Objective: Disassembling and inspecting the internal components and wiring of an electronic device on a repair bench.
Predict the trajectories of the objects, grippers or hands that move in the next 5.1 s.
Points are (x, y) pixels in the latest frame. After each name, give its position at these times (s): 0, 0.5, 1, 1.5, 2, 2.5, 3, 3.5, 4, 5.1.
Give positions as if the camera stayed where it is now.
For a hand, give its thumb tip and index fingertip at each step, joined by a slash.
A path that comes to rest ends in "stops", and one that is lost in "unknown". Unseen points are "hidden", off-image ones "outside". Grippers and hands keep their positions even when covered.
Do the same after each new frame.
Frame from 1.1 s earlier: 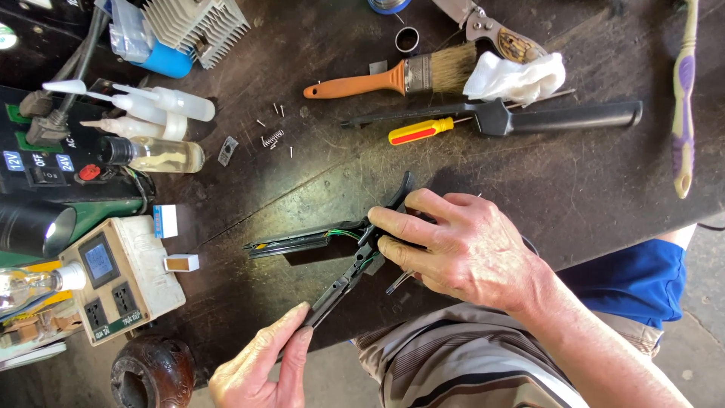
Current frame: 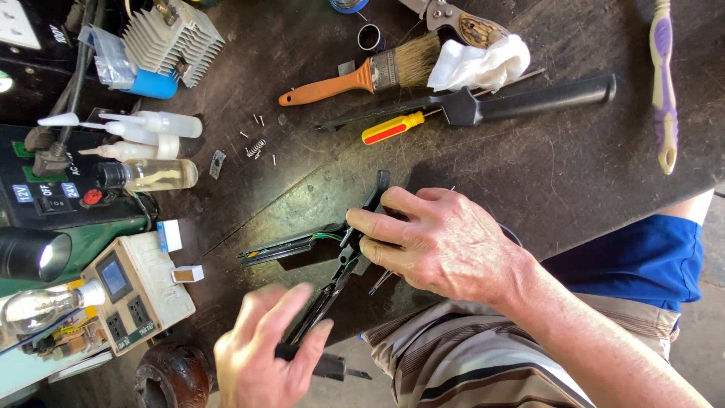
flat black cover plate: (321, 364) (325, 365) (327, 354) (295, 309) (309, 310) (307, 307) (314, 311) (306, 315) (300, 318) (287, 325)
left hand: (325, 322)/(304, 290) (328, 302)/(327, 291) (329, 318)/(313, 286) (293, 334)/(280, 311) (300, 327)/(292, 308) (294, 333)/(287, 310) (299, 334)/(295, 314) (288, 345)/(284, 327) (287, 349)/(277, 334) (281, 357)/(271, 341)
right hand: (379, 230)/(375, 243) (377, 230)/(372, 242) (376, 233)/(371, 242) (373, 232)/(372, 242) (384, 230)/(382, 244) (385, 229)/(386, 244) (387, 230)/(395, 247) (390, 226)/(398, 248) stops

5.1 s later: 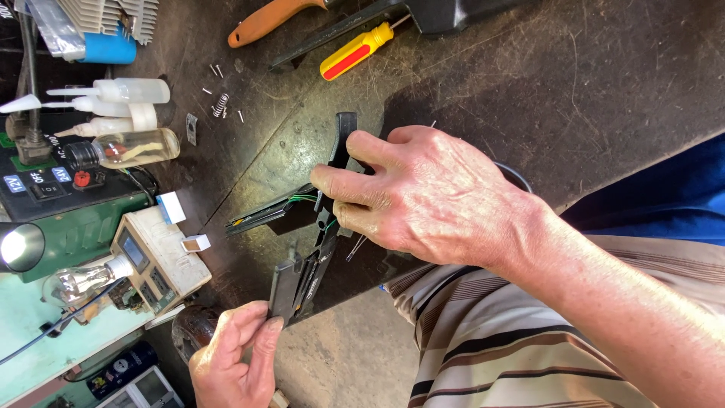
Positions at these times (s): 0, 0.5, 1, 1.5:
right hand: (363, 184)/(380, 209) (362, 180)/(384, 209) (361, 182)/(389, 213) (360, 186)/(394, 213)

